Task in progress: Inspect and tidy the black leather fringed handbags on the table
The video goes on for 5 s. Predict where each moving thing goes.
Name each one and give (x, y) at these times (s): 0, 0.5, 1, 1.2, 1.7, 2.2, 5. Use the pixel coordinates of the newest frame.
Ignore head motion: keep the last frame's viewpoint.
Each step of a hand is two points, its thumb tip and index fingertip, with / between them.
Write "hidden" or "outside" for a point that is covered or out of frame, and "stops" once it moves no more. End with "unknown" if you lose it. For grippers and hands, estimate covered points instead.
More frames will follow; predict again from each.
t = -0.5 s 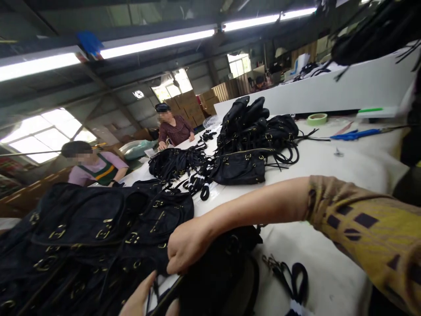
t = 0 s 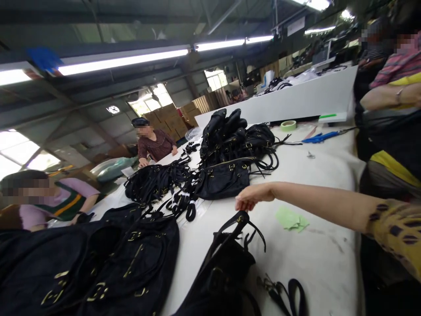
black leather fringed handbag with gold buckles: (220, 281) (221, 274) (199, 314) outside outside outside hidden
right hand: (233, 202)/(238, 211) (206, 209)/(219, 211) (160, 231)/(186, 232) (125, 235)/(162, 233) outside/(76, 259) outside/(12, 264) (214, 177)/(216, 174)

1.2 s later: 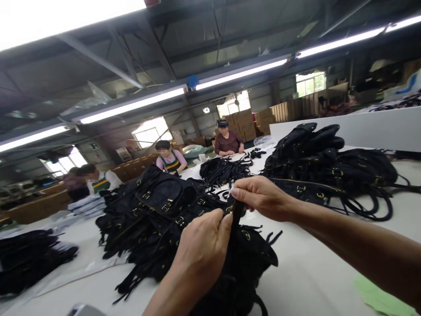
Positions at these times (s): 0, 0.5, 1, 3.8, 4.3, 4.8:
black leather fringed handbag with gold buckles: (242, 268) (216, 277) (206, 266) hidden hidden hidden
black leather fringed handbag with gold buckles: (301, 193) (301, 193) (301, 193) (281, 198) (285, 207) (263, 186)
left hand: (228, 214)/(221, 236) (195, 233)/(187, 258) (174, 227)/(175, 232) unknown
right hand: (229, 192)/(244, 203) (195, 179)/(208, 191) (176, 171)/(181, 181) (276, 188)/(279, 186) (299, 191)/(303, 194) (256, 168)/(260, 164)

